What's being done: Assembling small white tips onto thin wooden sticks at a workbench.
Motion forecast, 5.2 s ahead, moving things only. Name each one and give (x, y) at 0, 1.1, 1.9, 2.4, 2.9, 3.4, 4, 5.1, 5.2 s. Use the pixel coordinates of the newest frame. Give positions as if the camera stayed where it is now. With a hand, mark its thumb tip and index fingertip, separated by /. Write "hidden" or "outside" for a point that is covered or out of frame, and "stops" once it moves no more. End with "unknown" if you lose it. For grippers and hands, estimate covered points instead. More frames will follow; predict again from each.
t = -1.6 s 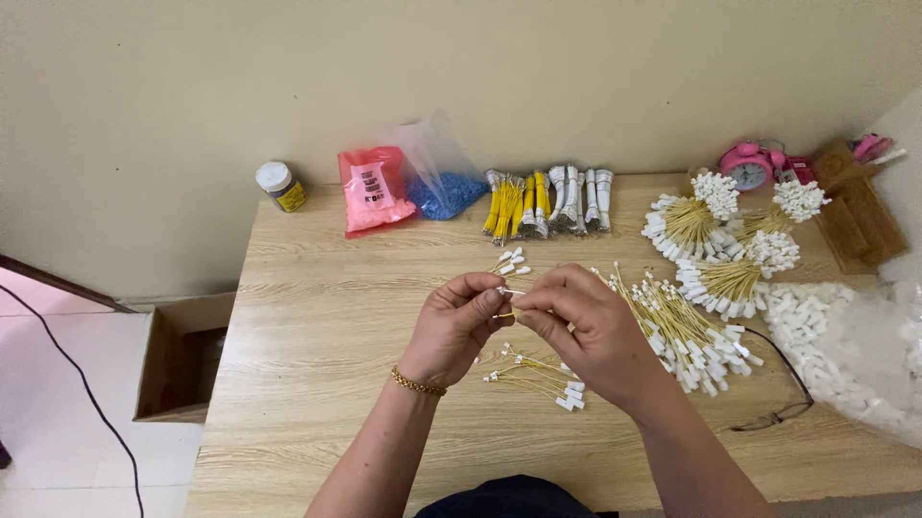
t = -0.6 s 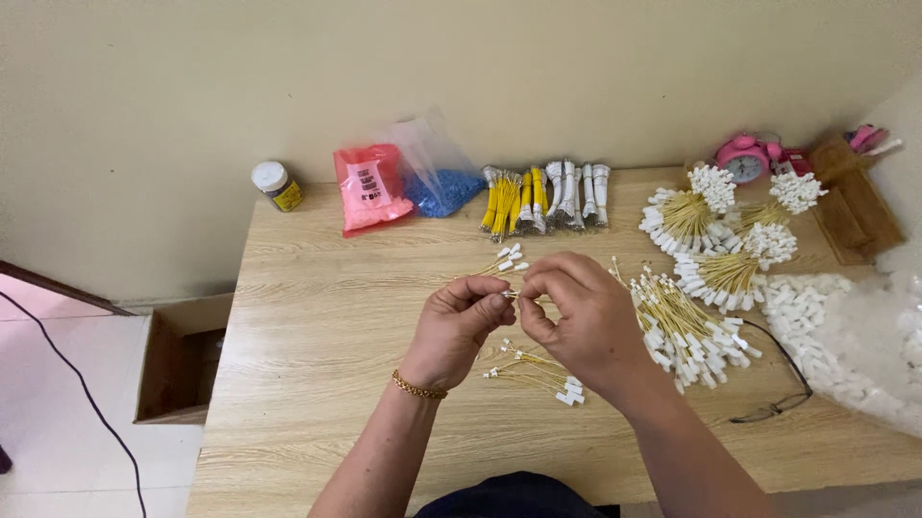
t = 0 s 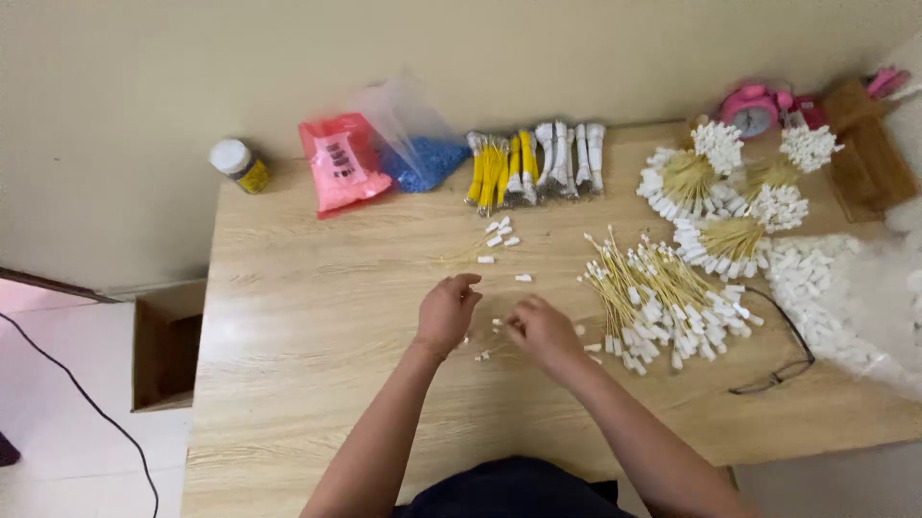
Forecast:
yellow wire pair with white connector: (498, 281) (529, 283) (514, 297) (479, 301) (484, 314) (506, 296) (497, 295) (500, 314) (501, 314)
left hand: (479, 296)/(477, 280) (509, 283)/(522, 276) (455, 309)/(456, 309) (472, 299)/(472, 302) (483, 315)/(482, 314) (468, 327)/(460, 321) (450, 287)/(460, 288) (469, 296)/(482, 277) (476, 302)/(486, 280)
right hand: (508, 332)/(512, 327) (521, 291)/(524, 253) (571, 279)/(556, 261) (481, 298)/(483, 302) (489, 321)/(490, 319) (509, 299)/(510, 299) (502, 299)/(501, 293) (504, 316)/(503, 320) (505, 314)/(503, 321)

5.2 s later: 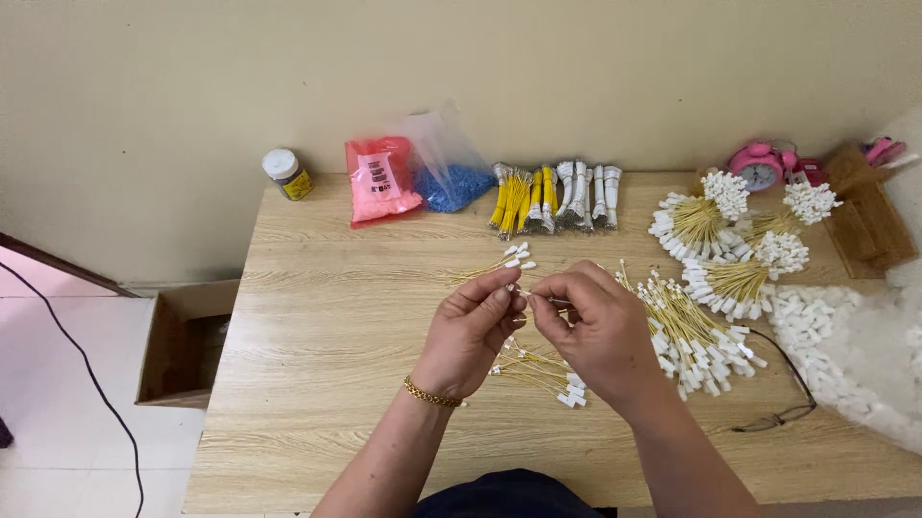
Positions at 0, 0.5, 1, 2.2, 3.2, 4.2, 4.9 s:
yellow wire pair with white connector: (480, 274) (480, 274) (480, 274) (480, 274) (480, 274) (516, 271) (541, 280)
left hand: (505, 293)/(515, 276) (508, 301)/(515, 289) (509, 305)/(515, 293) (508, 301)/(515, 291) (516, 307)/(520, 298) (518, 277)/(517, 270) (505, 291)/(514, 290)
right hand: (536, 294)/(535, 298) (540, 293)/(537, 305) (543, 300)/(537, 308) (536, 303)/(536, 310) (533, 302)/(538, 309) (537, 290)/(545, 274) (580, 281)/(575, 257)

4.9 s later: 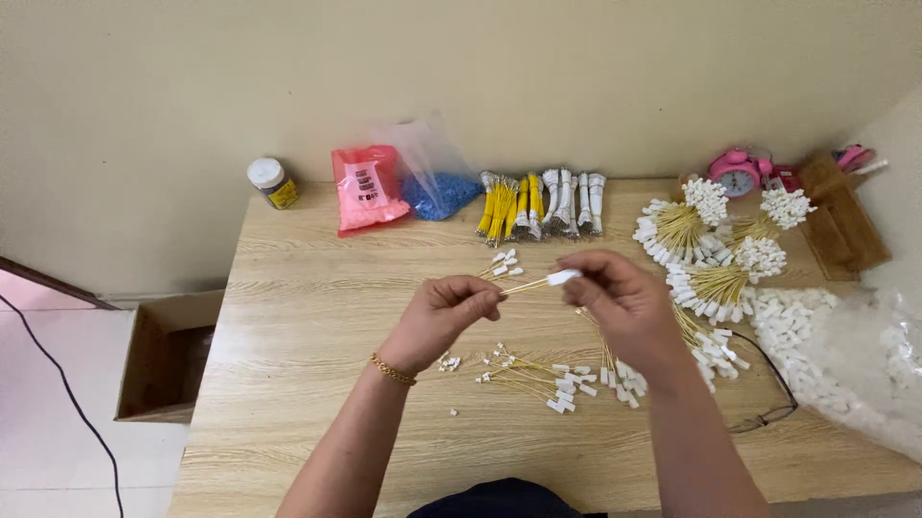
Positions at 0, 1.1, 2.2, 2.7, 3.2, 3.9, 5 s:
yellow wire pair with white connector: (530, 285) (517, 320) (533, 290) (529, 293) stops
small white plastic tip: (454, 411) hidden (503, 277) (509, 285) (512, 289) (520, 296) (512, 294)
left hand: (494, 297)/(503, 296) (466, 416)/(461, 394) (497, 279)/(505, 268) (499, 285)/(507, 272) (499, 290)/(507, 277) (509, 297)/(515, 287) (499, 295)/(506, 285)
right hand: (568, 285)/(563, 262) (518, 324)/(519, 326) (535, 286)/(539, 283) (533, 288)/(533, 295) (543, 289)/(538, 301) (542, 291)/(535, 308) (534, 295)/(536, 303)

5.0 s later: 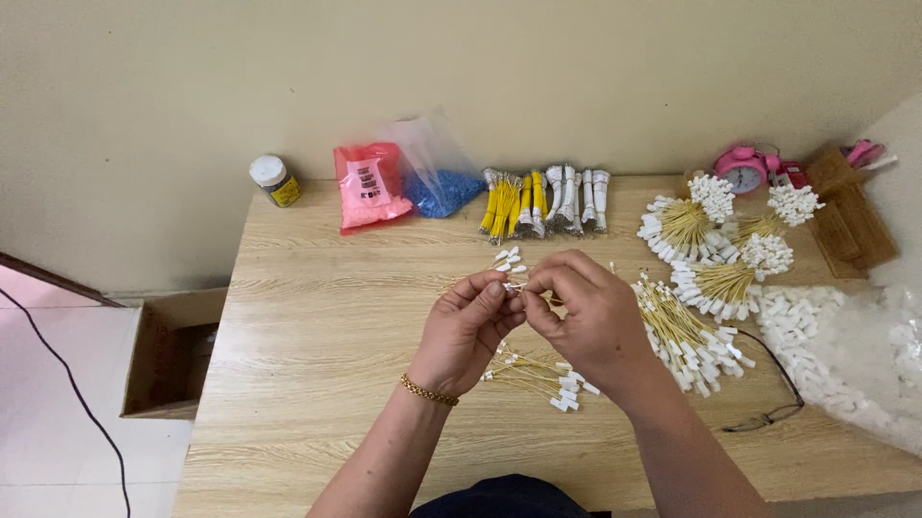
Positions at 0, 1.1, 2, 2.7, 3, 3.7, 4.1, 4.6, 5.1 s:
yellow wire pair with white connector: (527, 291) (509, 347) hidden hidden hidden hidden hidden hidden hidden
yellow wire pair with white connector: hidden (475, 273) (531, 263) (533, 279) (492, 290) (503, 309) (500, 310) (505, 299) (524, 319)
left hand: (497, 288)/(504, 278) (475, 298)/(472, 292) (522, 272)/(522, 268) (464, 292)/(468, 296) (484, 296)/(482, 297) (466, 365)/(459, 352) (455, 354)/(452, 352) (486, 303)/(482, 281) (477, 299)/(485, 288)
right hand: (531, 287)/(533, 295) (509, 351)/(515, 350) (536, 262)/(536, 257) (593, 283)/(589, 256) (494, 299)/(491, 291) (505, 314)/(506, 316) (502, 312)/(503, 315) (511, 307)/(512, 301) (517, 314)/(517, 316)

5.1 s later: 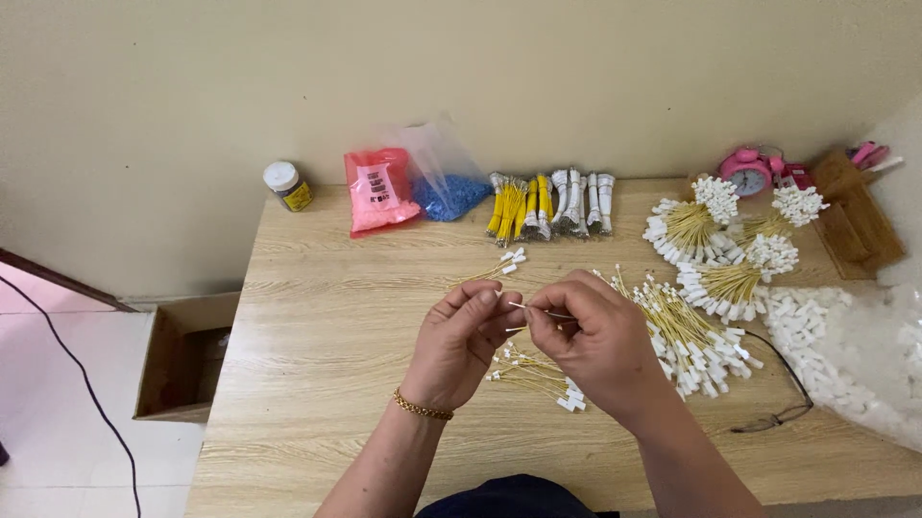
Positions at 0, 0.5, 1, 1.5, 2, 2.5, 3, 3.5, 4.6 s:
yellow wire pair with white connector: (536, 312) (531, 313) (533, 317) (534, 317) (538, 317) (534, 316) (519, 293) (529, 298) (532, 303)
small white plastic tip: (498, 294) (504, 302) (510, 302) (514, 303) (514, 303) (513, 304) (507, 294) (507, 296) (512, 302)
right hand: (529, 307)/(529, 309) (534, 303)/(532, 311) (535, 301)/(536, 306) (527, 304)/(537, 310) (526, 303)/(536, 311) (522, 303)/(531, 308) (527, 291)/(518, 291) (523, 302)/(525, 304) (524, 301)/(531, 308)

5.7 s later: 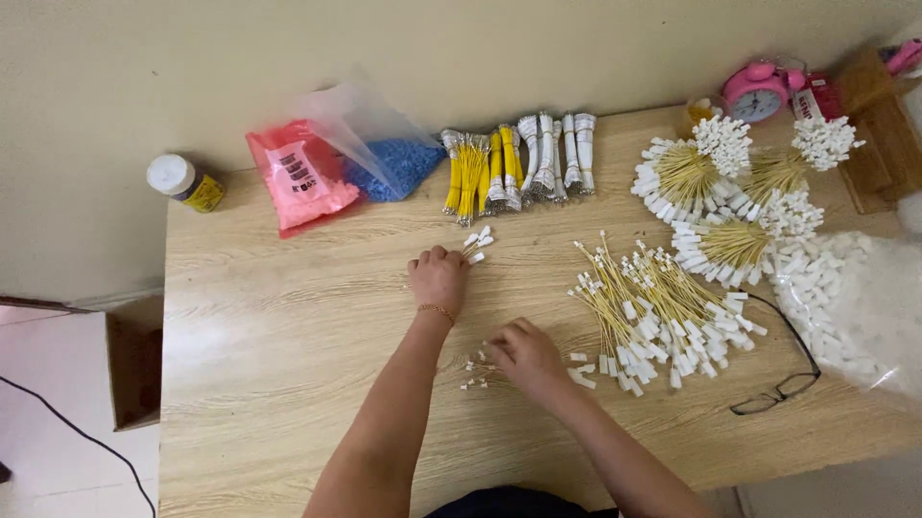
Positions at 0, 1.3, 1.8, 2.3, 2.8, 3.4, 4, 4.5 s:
yellow wire pair with white connector: (467, 260) (456, 382) (492, 333) (474, 338) (471, 378) (476, 368) (481, 369) (468, 355)
left hand: (465, 263)/(457, 264) (450, 380)/(449, 377) (430, 352)/(427, 338) (435, 350)/(434, 348) (447, 350)/(452, 329) (451, 357)/(458, 339) (452, 359)/(460, 344) (458, 350)/(462, 336)
right hand: (489, 346)/(492, 341) (455, 392)/(459, 391) (498, 341)/(496, 340) (484, 347)/(482, 342) (475, 380)/(479, 384) (475, 387)/(481, 398) stops

